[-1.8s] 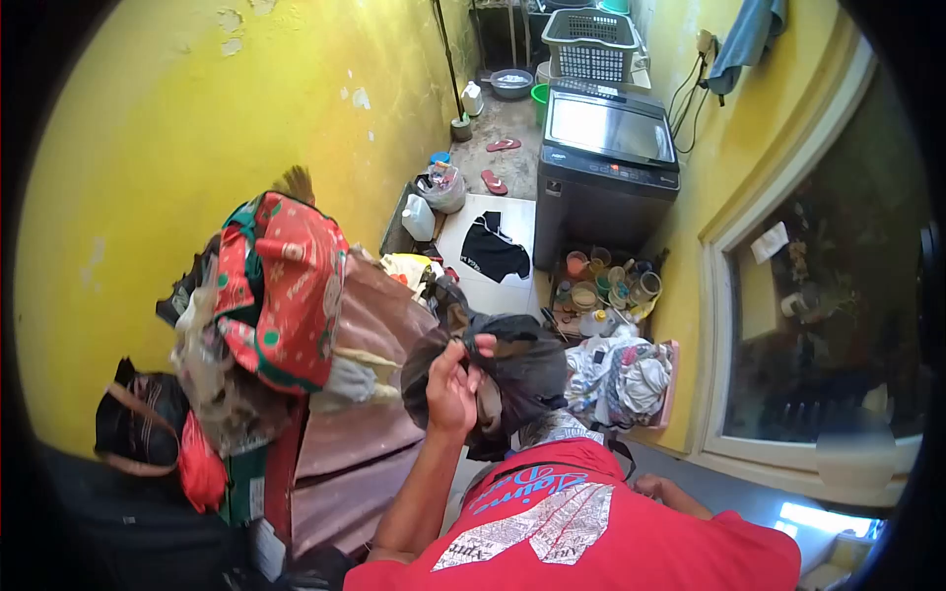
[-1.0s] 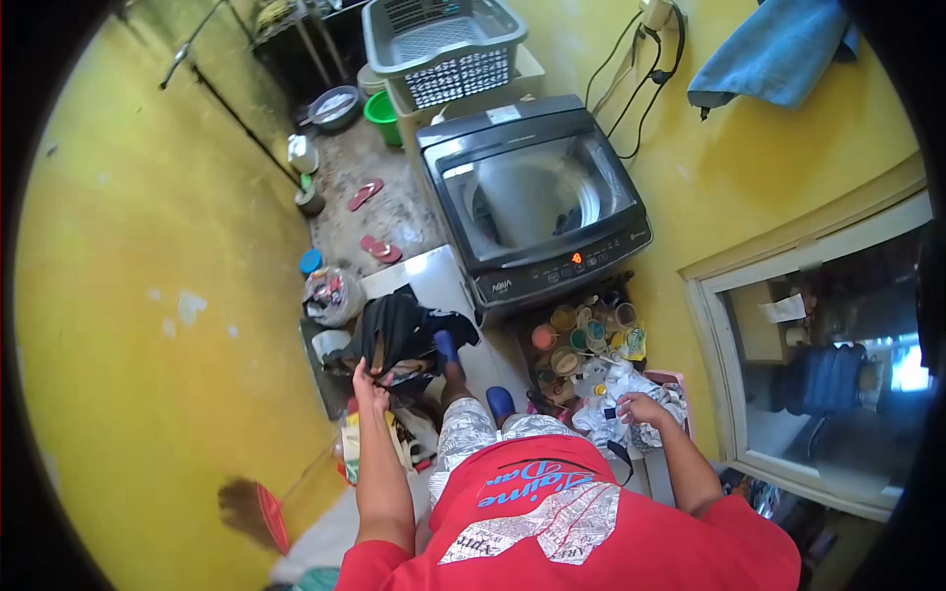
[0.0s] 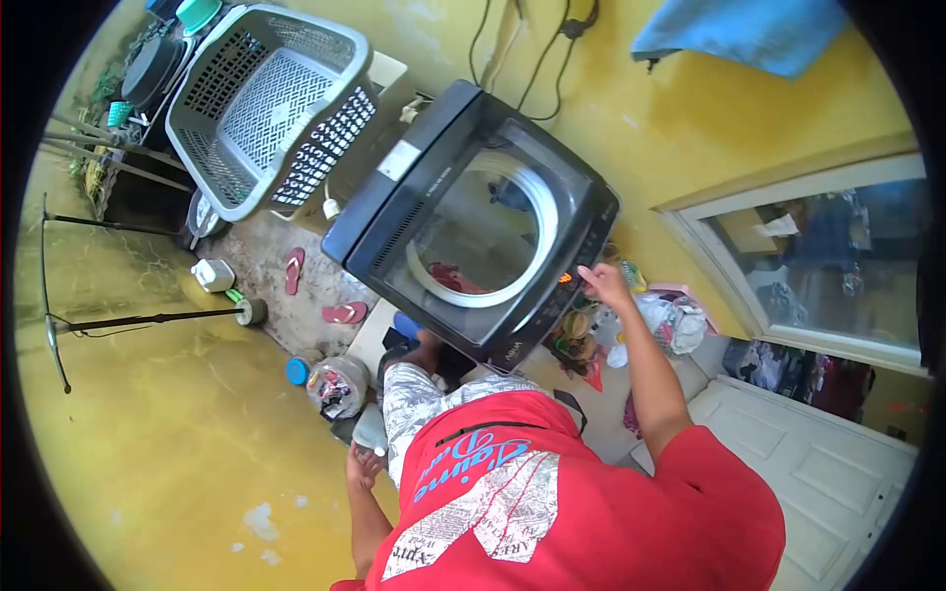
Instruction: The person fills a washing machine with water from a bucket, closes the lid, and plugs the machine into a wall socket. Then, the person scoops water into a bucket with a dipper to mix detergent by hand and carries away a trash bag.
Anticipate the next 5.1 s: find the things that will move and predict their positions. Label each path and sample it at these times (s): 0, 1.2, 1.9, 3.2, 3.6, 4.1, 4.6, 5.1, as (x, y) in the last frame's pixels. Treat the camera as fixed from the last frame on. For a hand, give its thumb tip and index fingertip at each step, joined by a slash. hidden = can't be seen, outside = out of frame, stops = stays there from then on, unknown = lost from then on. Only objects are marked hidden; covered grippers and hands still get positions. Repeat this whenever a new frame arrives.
glass washing machine lid: (485, 233) (340, 116) (385, 128) stops
white plastic bucket: (227, 154) (227, 154) (227, 154) (186, 150) (161, 159) (202, 259) (253, 376) (312, 432)
left hand: (351, 441)/(356, 448) (185, 240)/(194, 246) (185, 207)/(187, 214) (166, 159)/(171, 159) (145, 148)/(151, 152) (203, 204)/(202, 216) (250, 287)/(248, 299) (301, 333)/(290, 338)
right hand: (580, 269)/(589, 283) (377, 28)/(406, 35) (157, 138)/(162, 140) (201, 138)/(206, 137) (171, 167)/(178, 168) (210, 306)/(214, 309) (268, 465)/(266, 450) (331, 536)/(325, 523)

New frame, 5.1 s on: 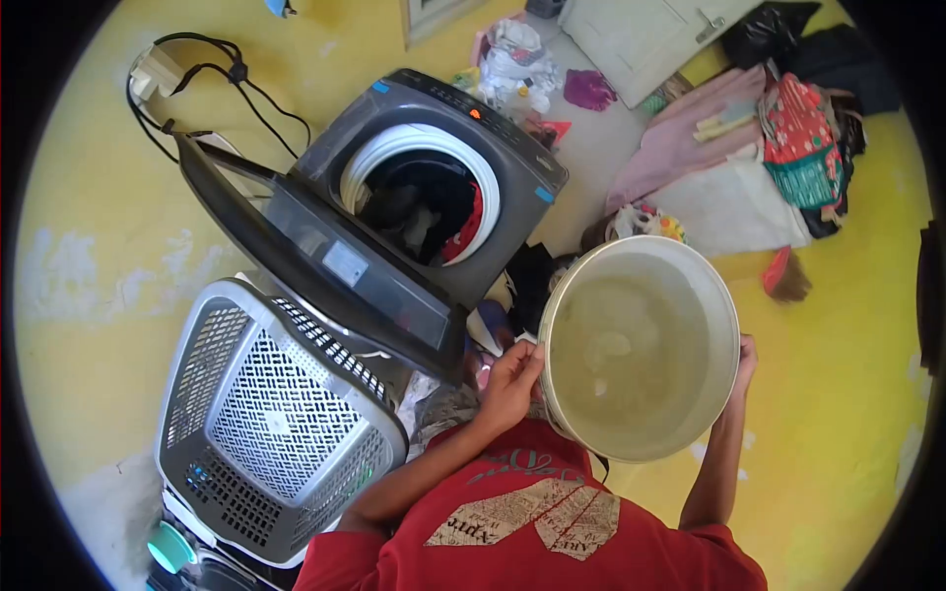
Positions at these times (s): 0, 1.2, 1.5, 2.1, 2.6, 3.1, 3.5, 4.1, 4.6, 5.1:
white plastic bucket: (639, 349) (550, 188) (546, 190) (543, 191) (538, 184) (538, 179) (540, 177) (543, 174) (549, 169) (587, 150)
left hand: (540, 351)/(544, 368) (470, 259)/(482, 251) (473, 269)/(479, 256) (466, 265)/(475, 248) (465, 258)/(474, 235) (461, 249)/(475, 227) (457, 244)/(477, 224) (462, 260)/(481, 242) (472, 263)/(491, 242) (523, 238)/(540, 219)
right hand: (737, 339)/(725, 343) (624, 96)/(629, 116) (608, 90)/(623, 102) (572, 78)/(579, 95) (549, 68)/(563, 91) (537, 61)/(552, 83) (524, 62)/(556, 75) (487, 63)/(514, 77) (496, 76)/(492, 82) (484, 58)/(501, 60)

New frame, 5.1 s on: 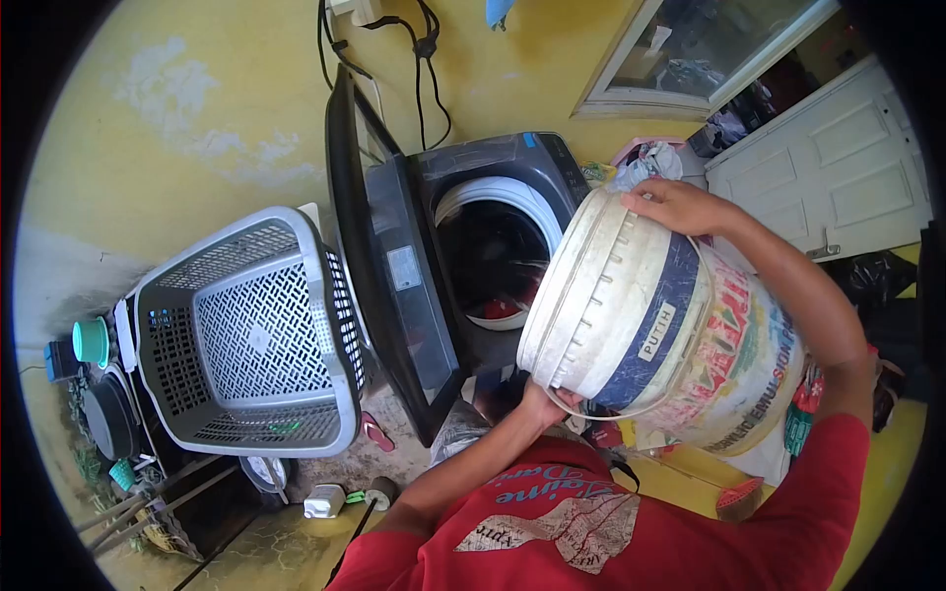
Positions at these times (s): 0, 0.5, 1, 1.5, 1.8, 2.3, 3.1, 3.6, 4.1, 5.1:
glass washing machine lid: (387, 259) (387, 259) (387, 259) (402, 271) (451, 261) (518, 247) (504, 246) stops
white plastic bucket: (650, 322) (672, 392) (534, 544) (384, 522) (346, 522) (333, 516) (306, 527) (236, 517) (177, 483) (175, 443)
left hand: (554, 352)/(577, 347) (554, 352)/(583, 356) (454, 500)/(457, 475) (352, 544)/(345, 526) (332, 552)/(328, 542) (333, 529)/(338, 524) (334, 555)/(336, 546) (281, 538)/(285, 533) (230, 505)/(232, 504) (220, 468)/(223, 469)
right hand: (625, 202)/(636, 203) (749, 318)/(753, 277) (622, 507)/(620, 454) (415, 471)/(436, 452) (493, 422)/(495, 415) (611, 319)/(614, 300) (623, 226)/(630, 214) (539, 445)/(550, 452) (209, 453)/(210, 435) (168, 322)/(171, 301)

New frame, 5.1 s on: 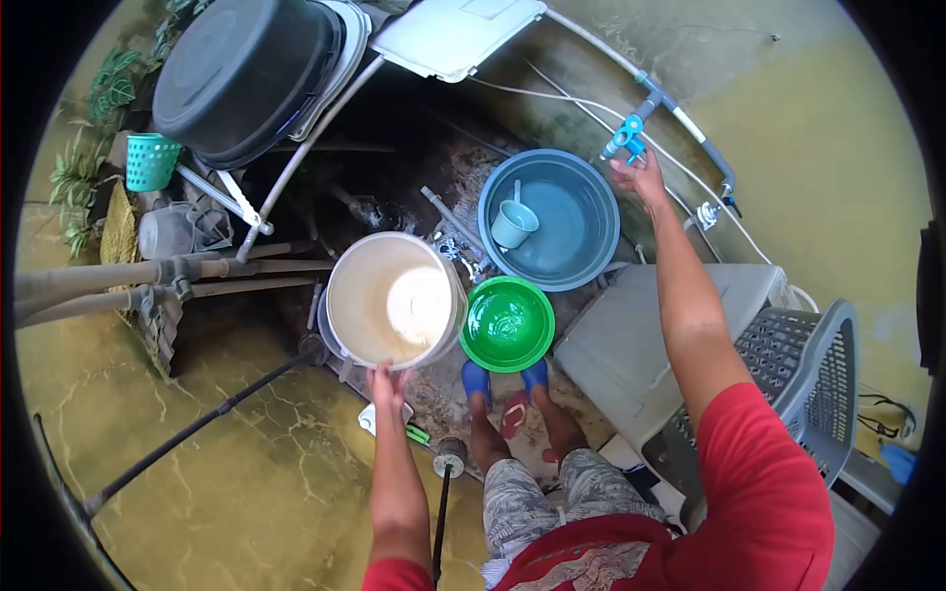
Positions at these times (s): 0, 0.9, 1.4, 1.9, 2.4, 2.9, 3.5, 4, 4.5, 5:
white plastic bucket: (393, 301) (428, 261) stops
white electrical plug with cord: hidden hidden hidden hidden (758, 503) (864, 488) hidden hidden hidden hidden
left hand: (387, 362)/(379, 354) (425, 298)/(426, 304) (465, 461)/(449, 433) (695, 560)/(682, 530) (724, 552)/(721, 526) (738, 543)/(729, 528) unknown
right hand: (617, 161)/(636, 145) (583, 473)/(594, 464) (626, 571)/(617, 568) (773, 521)/(779, 508) (767, 503)/(765, 498) (861, 499)/(865, 487) unknown

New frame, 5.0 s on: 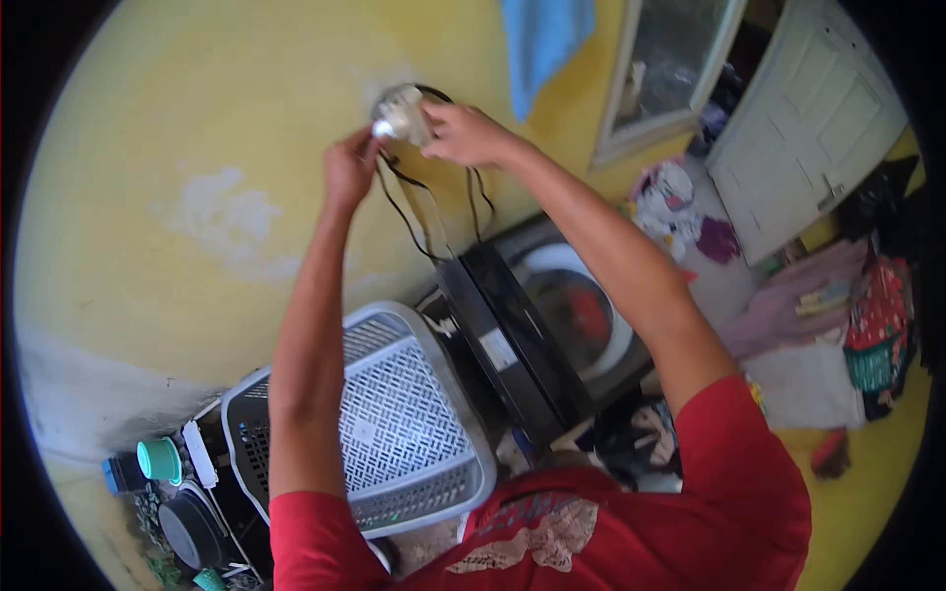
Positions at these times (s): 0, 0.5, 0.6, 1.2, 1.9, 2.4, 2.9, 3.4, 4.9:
left hand: (379, 138)/(374, 128) (369, 146)/(351, 114) (315, 217)/(290, 171) outside/(419, 590) (336, 522)/(324, 521) (332, 506)/(338, 511) (330, 506)/(329, 505) stops
right hand: (426, 153)/(418, 117) (441, 173)/(459, 121) (493, 212)/(494, 174) (464, 559)/(462, 554) (319, 478)/(321, 474) (322, 450)/(315, 442) (331, 432)/(330, 424) (332, 451)/(335, 454) (331, 452)/(331, 453)

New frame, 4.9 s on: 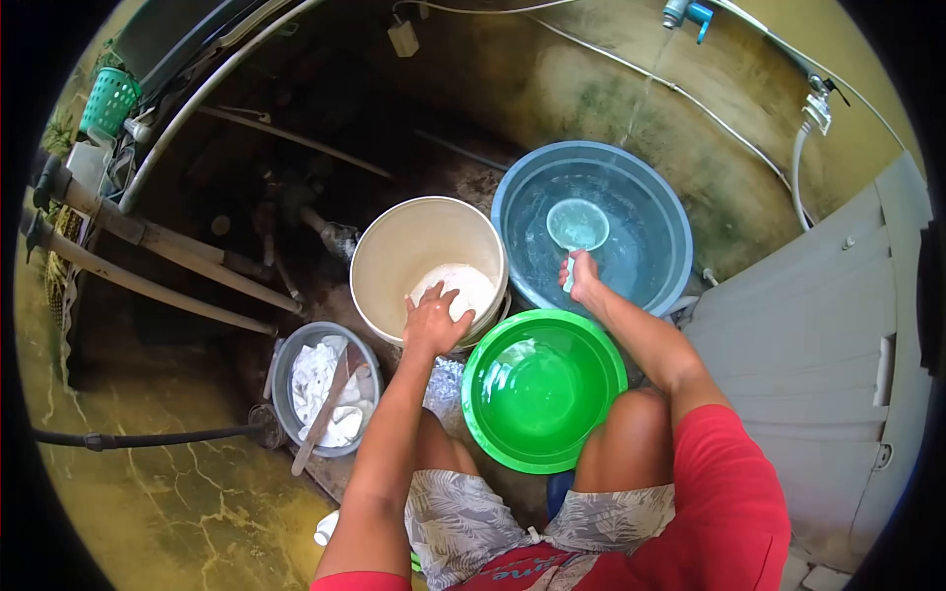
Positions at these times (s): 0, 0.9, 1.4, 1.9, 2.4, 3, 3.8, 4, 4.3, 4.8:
light blue water dipper: (578, 226) (494, 179) (588, 232) (488, 192) (553, 160) (554, 210) (582, 180) (595, 237) (566, 215) (457, 206)
right hand: (571, 254)/(566, 255) (536, 235)/(532, 206) (589, 259)/(583, 261) (518, 247)/(513, 241) (575, 216)/(581, 191) (556, 251)/(548, 251) (599, 229)/(604, 207) (589, 259)/(588, 258) (566, 254)/(560, 256) (506, 263)/(499, 236)

